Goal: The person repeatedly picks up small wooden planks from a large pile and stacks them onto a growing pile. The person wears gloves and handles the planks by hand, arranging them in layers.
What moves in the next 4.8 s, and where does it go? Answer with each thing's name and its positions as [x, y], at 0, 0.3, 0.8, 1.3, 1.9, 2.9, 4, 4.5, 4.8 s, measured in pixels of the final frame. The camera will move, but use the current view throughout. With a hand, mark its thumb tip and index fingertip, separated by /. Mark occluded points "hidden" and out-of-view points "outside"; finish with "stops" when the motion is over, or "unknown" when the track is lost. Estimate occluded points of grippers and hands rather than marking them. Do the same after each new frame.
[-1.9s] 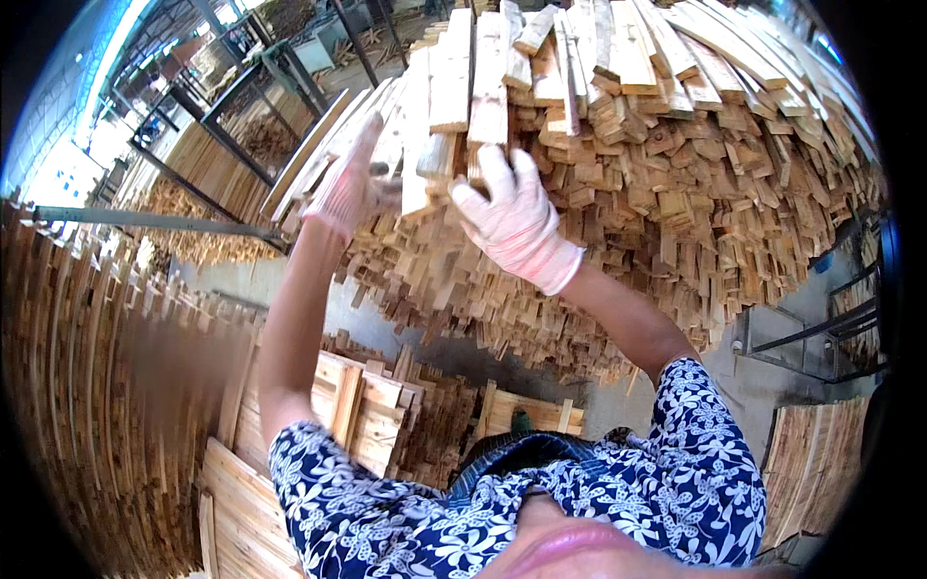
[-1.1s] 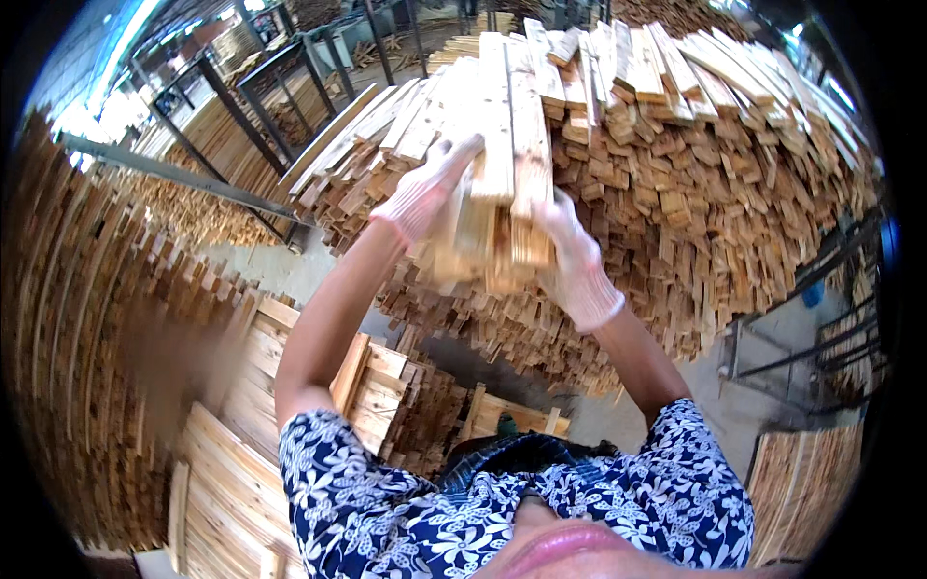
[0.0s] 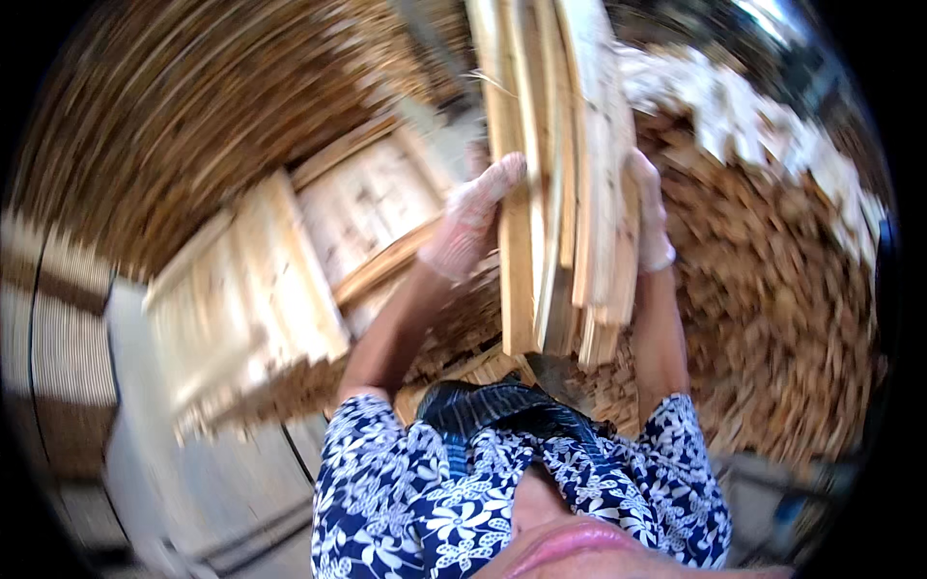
bundle of wooden planks: [562, 174] [405, 221] [213, 285] [202, 320] hidden hidden hidden hidden hidden
knotty wooden plank: hidden hidden hidden [385, 208] [367, 212] [372, 183] [372, 183] hidden hidden
pale wooden plank: hidden hidden hidden [146, 344] [161, 309] [400, 172] [210, 274] stops
tan wooden plank: hidden hidden hidden [201, 284] [201, 284] [201, 284] [227, 275] [384, 191] [455, 178]
narrow wooden plank: hidden hidden hidden hidden hidden hidden [189, 329] [172, 314] [217, 300]
left hand: [524, 164]/[508, 147] [392, 239]/[404, 230] [198, 296]/[175, 286] [190, 342]/[169, 331] [263, 267]/[239, 255] [421, 187]/[391, 168] [224, 310]/[190, 295] [207, 318]/[181, 304] [231, 318]/[200, 298]
right hand: [631, 147]/[594, 134] [432, 177]/[412, 183] [208, 256]/[217, 257] [370, 209]/[380, 186] [355, 211]/[371, 179] [410, 152]/[400, 154] [218, 265]/[242, 245] [377, 190]/[389, 148] [439, 175]/[447, 148]

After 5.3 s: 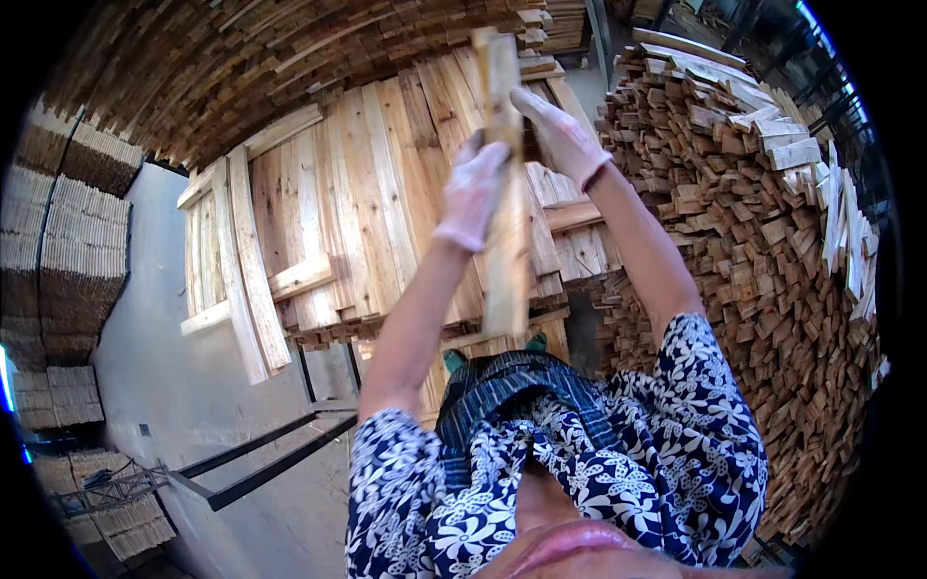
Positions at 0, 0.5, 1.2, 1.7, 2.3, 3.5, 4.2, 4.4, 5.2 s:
narrow wooden plank: [504, 181] [526, 186] [507, 202] hidden hidden hidden hidden hidden hidden
small bunch of wooden planks: [246, 261] [212, 248] [229, 233] [432, 195] [561, 200] hidden hidden hidden hidden
bundle of wooden planks: hidden hidden hidden hidden hidden [844, 223] [843, 208] [832, 231] [825, 277]
left hand: [501, 154]/[494, 140] [199, 255]/[177, 243] [198, 220]/[196, 202] [406, 154]/[380, 117] [562, 161]/[546, 121] [834, 228]/[824, 192] [830, 218]/[825, 207] [813, 241]/[816, 208] [843, 253]/[827, 254]
right hand: [510, 118]/[515, 90] [511, 142]/[511, 132] [219, 214]/[237, 200] [413, 159]/[420, 134] [589, 181]/[604, 149] [847, 251]/[850, 242] [824, 222]/[838, 220] [823, 243]/[832, 231] [839, 305]/[852, 314]

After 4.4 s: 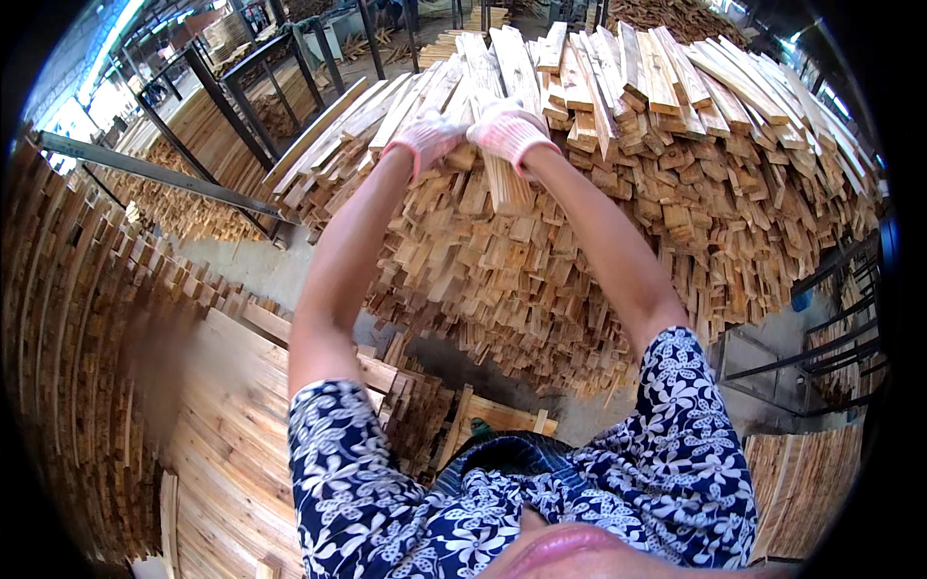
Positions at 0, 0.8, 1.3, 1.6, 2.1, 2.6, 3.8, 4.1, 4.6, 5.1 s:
bundle of wooden planks: [490, 116] [510, 162] [482, 251] [441, 296] [286, 461] [231, 362] hidden hidden hidden hidden
pale wooden plank: hidden hidden hidden hidden hidden [264, 341] [381, 244] [494, 247] [494, 247] hidden
light wooden plank: hidden hidden hidden hidden hidden [223, 333] [223, 333] [234, 356] [334, 336] [480, 225]
bunch of narrow wooden planks: hidden hidden hidden hidden hidden hidden [166, 445] [176, 426] [164, 414] [323, 332]
left hand: [478, 151]/[464, 119] [494, 130]/[497, 141] [459, 256]/[473, 249] [443, 347]/[392, 282] [302, 502]/[231, 443] [232, 383]/[174, 362] [186, 443]/[145, 422] [195, 440]/[152, 419] [182, 426]/[149, 401] [347, 344]/[300, 319]
right hand: [488, 138]/[492, 114] [546, 161]/[578, 138] [542, 221]/[520, 220] [459, 302]/[463, 244] [285, 469]/[266, 388] [257, 350]/[276, 297] [425, 299]/[433, 255] [244, 385]/[239, 346] [339, 357]/[322, 288] [508, 253]/[487, 212]

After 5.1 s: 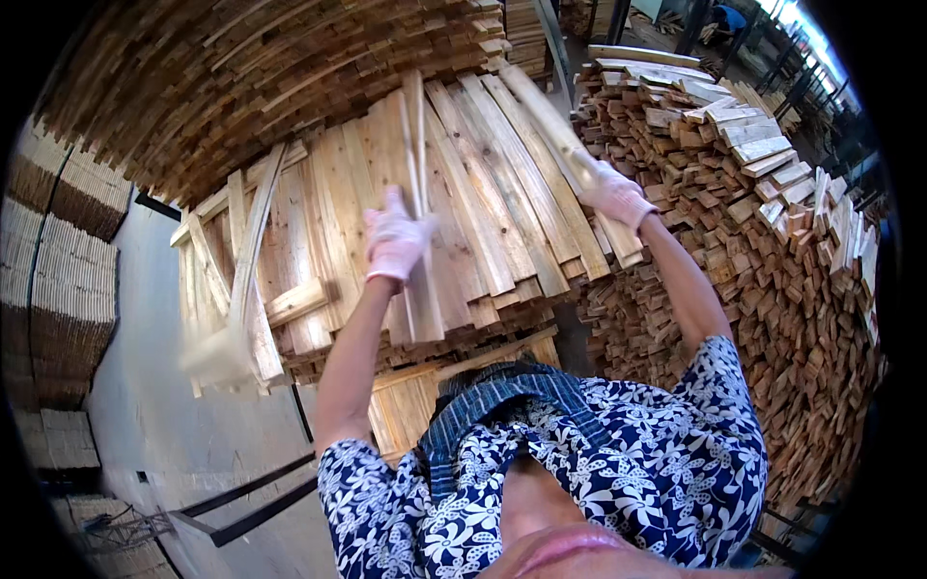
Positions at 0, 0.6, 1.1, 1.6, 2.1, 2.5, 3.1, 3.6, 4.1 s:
light wooden plank: [577, 159] [543, 172] [585, 160] [585, 160] [585, 160] [585, 160] hidden hidden hidden
bunch of narrow wooden planks: [417, 203] [401, 234] [413, 208] [347, 222] [242, 260] [205, 298] [331, 442] [495, 378] [500, 359]
narrow tan plank: hidden hidden hidden [461, 183] [481, 186] [484, 156] [459, 109] [440, 109] hidden
left hand: [437, 218]/[399, 188] [414, 228]/[381, 207] [429, 195]/[393, 179] [370, 197]/[339, 187] [248, 263]/[226, 252] [213, 284]/[188, 272] [354, 443]/[352, 425] [497, 380]/[499, 363] [502, 350]/[513, 341]
right hand: [593, 195]/[583, 156] [525, 157]/[531, 137] [429, 195]/[440, 180] [481, 155]/[493, 125] [477, 189]/[486, 152] [542, 185]/[510, 164] [468, 110]/[442, 101] [449, 104]/[411, 105] [466, 135]/[437, 116]

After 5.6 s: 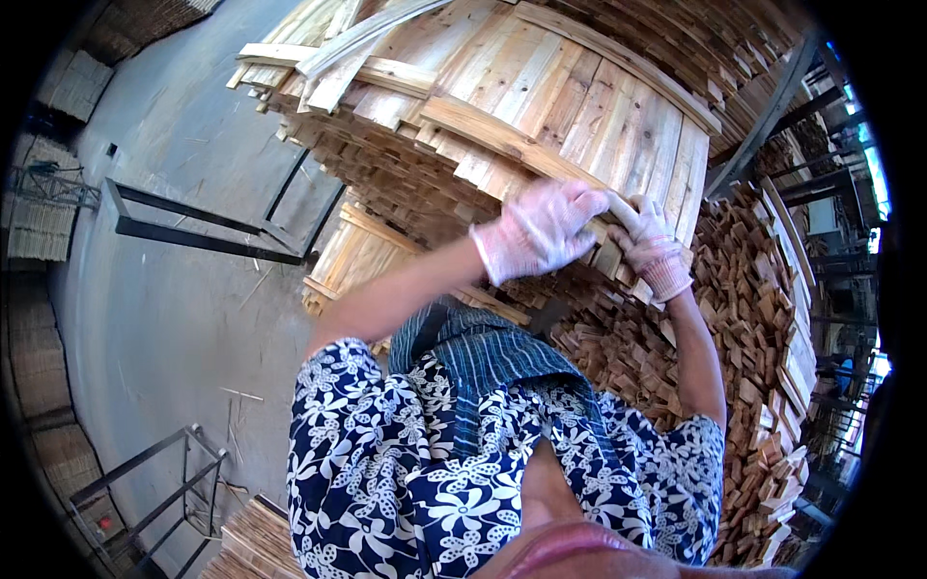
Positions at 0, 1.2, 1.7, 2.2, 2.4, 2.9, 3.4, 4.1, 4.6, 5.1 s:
bunch of narrow wooden planks: [529, 156] [517, 126] stops
narrow tan plank: [623, 58] [623, 58] [623, 58] [604, 54] [606, 51] [584, 34] stops
long pale plank: [369, 29] [346, 31] [290, 13] [292, 15] [297, 11] [296, 21] [313, 22] hidden hidden hidden
yellowish wooden plank: hidden [397, 28] [393, 20] [393, 20] [393, 20] [372, 22] [308, 4] hidden hidden hidden
left hand: [590, 246]/[600, 203] [368, 57]/[353, 36] [293, 37]/[289, 16] [291, 35]/[290, 15] [293, 34]/[293, 15] [296, 16]/[289, 27] [304, 20]/[306, 25] [550, 138]/[585, 137] unknown
right hand: [613, 228]/[610, 191] [400, 40]/[427, 16] [437, 14]/[451, 3] [505, 14]/outside [507, 17]/[520, 0] [389, 21]/outside [329, 9]/outside [715, 324]/[731, 317] unknown

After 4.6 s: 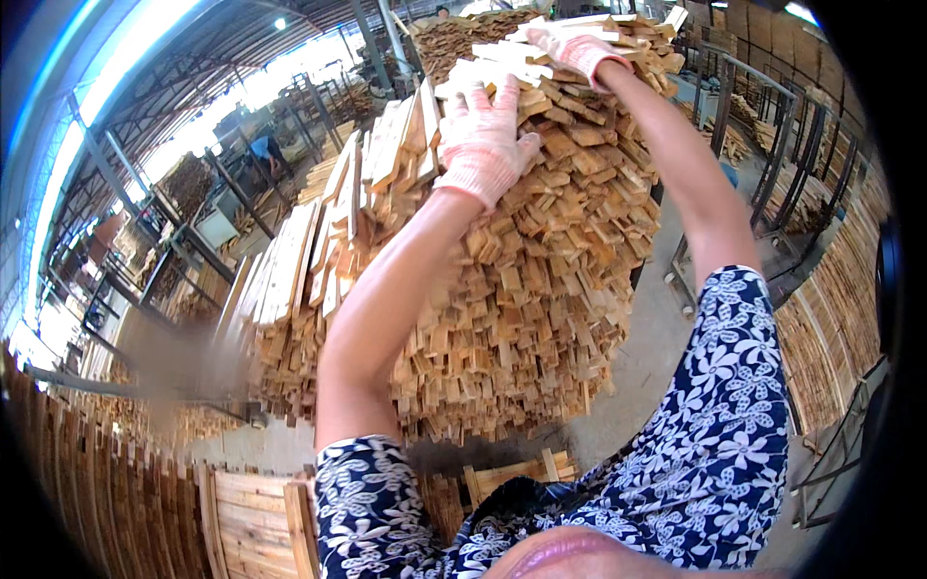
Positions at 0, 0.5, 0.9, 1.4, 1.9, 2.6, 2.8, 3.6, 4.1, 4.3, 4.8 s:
bundle of wooden planks: [507, 65] [502, 91] [492, 121] [462, 168] [455, 205] [321, 408] [281, 480] [266, 509] [263, 539] stops
pale wooden plank: hidden hidden hidden hidden hidden hidden hidden [258, 547] outside outside outside
tan wooden plank: hidden hidden hidden hidden hidden hidden hidden [275, 465] [276, 496] [275, 480] [257, 537]
left hand: [532, 139]/[503, 80] [523, 132]/[506, 95] [507, 158]/[482, 123] [488, 248]/[462, 175] [458, 188]/[436, 174] [378, 434]/[307, 418] [361, 501]/[282, 497] [241, 537]/[216, 542] [225, 560]/[214, 562] outside outside
right hand: [522, 34]/[532, 30] [513, 77]/[519, 68] [498, 125]/[497, 114] [487, 147]/[470, 158] [482, 189]/[456, 188] [339, 435]/[329, 364] [319, 507]/[289, 428] [266, 478]/[244, 430] [264, 510]/[236, 488] [253, 477]/[229, 455] [232, 539]/[206, 501]

